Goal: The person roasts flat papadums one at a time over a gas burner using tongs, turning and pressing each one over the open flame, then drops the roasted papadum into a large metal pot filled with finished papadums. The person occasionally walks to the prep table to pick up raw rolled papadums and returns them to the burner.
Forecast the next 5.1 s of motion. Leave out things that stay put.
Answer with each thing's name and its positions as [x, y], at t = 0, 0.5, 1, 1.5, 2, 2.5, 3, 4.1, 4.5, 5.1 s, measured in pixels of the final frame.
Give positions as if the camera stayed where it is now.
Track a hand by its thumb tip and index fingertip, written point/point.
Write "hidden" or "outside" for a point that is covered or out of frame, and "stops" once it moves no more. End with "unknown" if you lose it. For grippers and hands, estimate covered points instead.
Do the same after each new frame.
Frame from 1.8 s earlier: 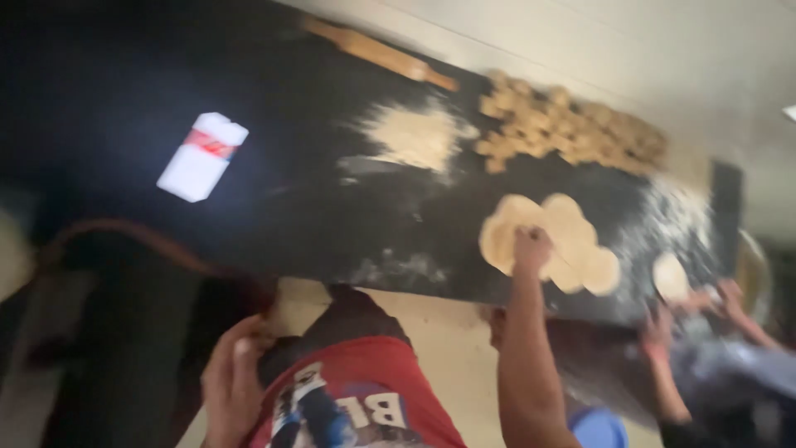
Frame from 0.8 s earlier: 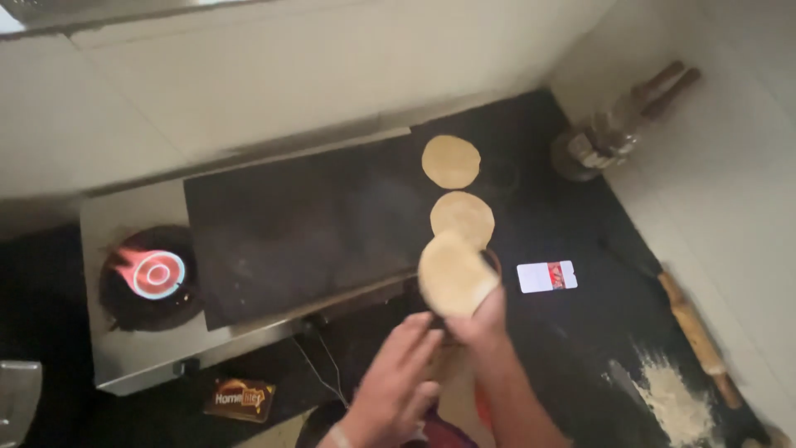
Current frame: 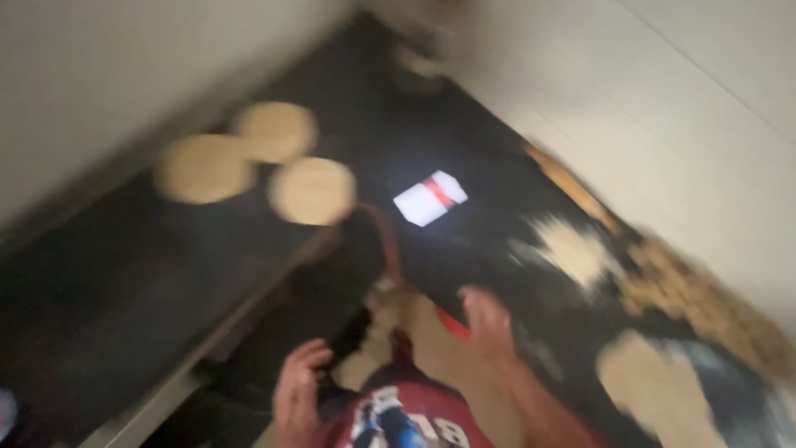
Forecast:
round papadum: hidden [661, 400] [650, 393] [565, 288] [298, 314] [272, 217] [209, 248] stops
round papadum: hidden hidden hidden hidden hidden hidden hidden [576, 340] [354, 332] [246, 284]
left hand: [305, 372]/[327, 357] [429, 340]/[426, 342] [470, 330]/[464, 338] [418, 326]/[433, 322] [295, 350]/[305, 318] [230, 420]/[231, 377] [262, 396]/[287, 380] [398, 339]/[414, 343] [320, 346]/[338, 315] [183, 437]/[151, 399]
right hand: [471, 304]/[465, 296] [662, 390]/[668, 392] [667, 390]/[666, 394] [585, 297]/[586, 292] [355, 320]/[337, 318] [250, 248]/[233, 232] [385, 325]/[383, 316] [575, 325]/[578, 321] [386, 362]/[381, 354] [261, 263]/[232, 258]

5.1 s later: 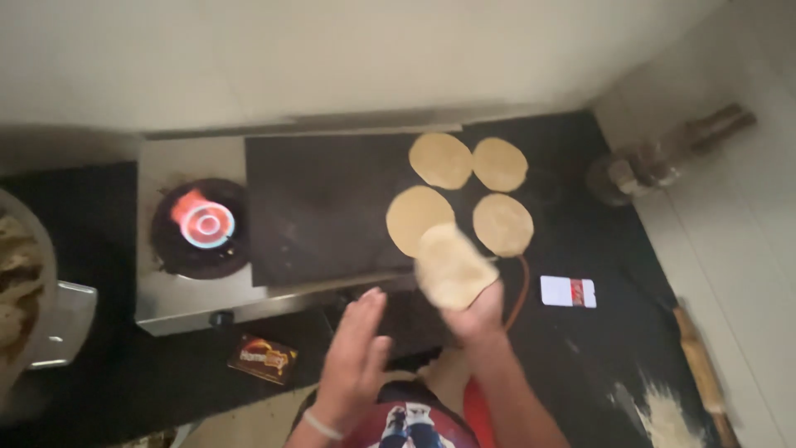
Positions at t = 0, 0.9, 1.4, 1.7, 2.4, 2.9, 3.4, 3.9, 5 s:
round papadum: [453, 266] [349, 166] stops
round papadum: hidden hidden outside outside outside [476, 355] [416, 319] [329, 221] [329, 221]
left hand: [390, 345]/[386, 302] [392, 323]/[410, 327] [499, 371]/[487, 375] [513, 388]/[497, 391] [540, 392]/[533, 395] [479, 337]/[505, 330] [428, 405]/[429, 352] [269, 364]/[295, 352] [440, 365]/[417, 384]
right hand: [471, 259]/[452, 241] [564, 373]/[554, 366] outside outside outside [523, 415]/[528, 401] [442, 302]/[416, 293] [351, 290]/[340, 280] outside

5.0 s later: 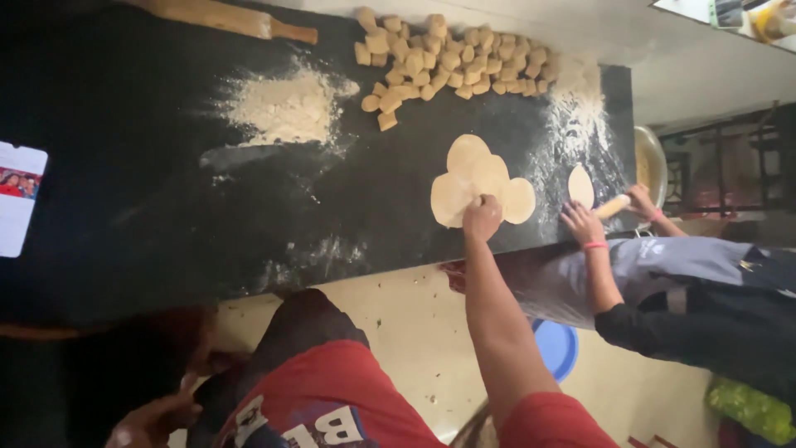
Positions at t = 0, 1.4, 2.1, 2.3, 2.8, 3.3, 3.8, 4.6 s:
round papadum: [460, 199] [461, 196] outside outside outside outside stops
left hand: [137, 402]/[180, 398] outside/[149, 431] outside outside outside outside outside [152, 420]/[178, 405]
right hand: [478, 199]/[481, 198] [473, 187]/[473, 189] outside outside outside outside [301, 260]/[304, 249] [478, 169]/[480, 172]

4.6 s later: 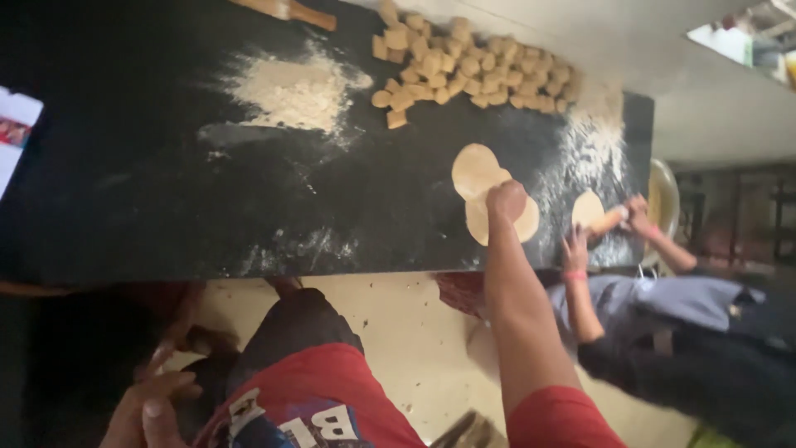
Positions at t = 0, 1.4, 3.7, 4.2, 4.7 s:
large round papadum: [494, 218] [287, 181] hidden hidden outside
left hand: [149, 391]/[175, 379] outside/[110, 413] unknown
right hand: [499, 185]/[500, 188] [280, 246]/[282, 245] outside outside outside

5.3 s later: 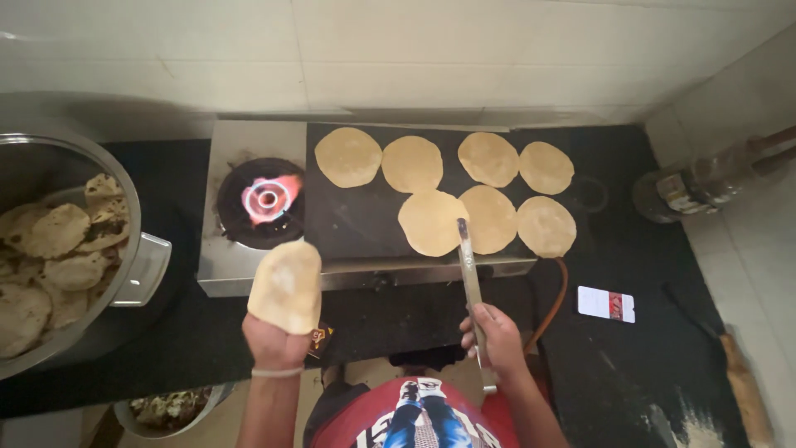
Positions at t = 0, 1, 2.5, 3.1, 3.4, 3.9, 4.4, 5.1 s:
metal tongs: [474, 299] [478, 320] [498, 231] [467, 217] [484, 217] [424, 224] [386, 180] [438, 210]
round papadum: [412, 164] [412, 164] [412, 164] [417, 154] [429, 154] stops
round papadum: [433, 221] [414, 220] stops
round papadum: [348, 157] [348, 157] [348, 157] [348, 157] [348, 157] [348, 157] [353, 125] [369, 149]
large round papadum: [286, 286] [303, 283] [346, 227] stops
left hand: [269, 285]/[279, 262] [284, 283]/[298, 258] [246, 331]/[242, 348] stops
right hand: [479, 307]/[466, 310] [484, 325]/[470, 330] [503, 231]/[498, 247] [471, 216]/[465, 227] [492, 216]/[483, 231] [432, 221]/[430, 236] [395, 182]/[393, 190] [446, 226]/[460, 221]

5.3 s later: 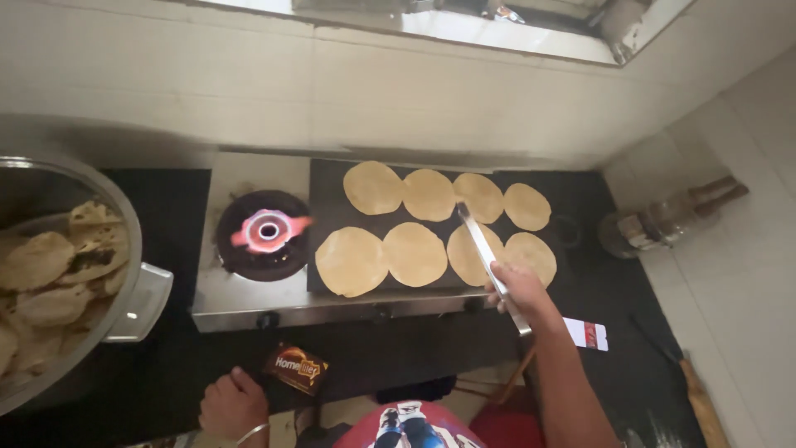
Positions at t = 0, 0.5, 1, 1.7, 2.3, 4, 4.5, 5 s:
metal tongs: [493, 268] [466, 249] [456, 245] [491, 275] [510, 255] [576, 234] [589, 312] [576, 338]
small round papadum: [527, 207] [527, 207] [527, 207] [527, 207] [527, 207] [564, 186] [536, 205] [536, 205]
right hand: [493, 262]/[488, 281] [469, 247]/[462, 256] [466, 263]/[474, 256] [491, 273]/[486, 287] [513, 251]/[504, 261] [575, 241]/[584, 240] [592, 314]/[582, 316] [583, 343]/[570, 346]

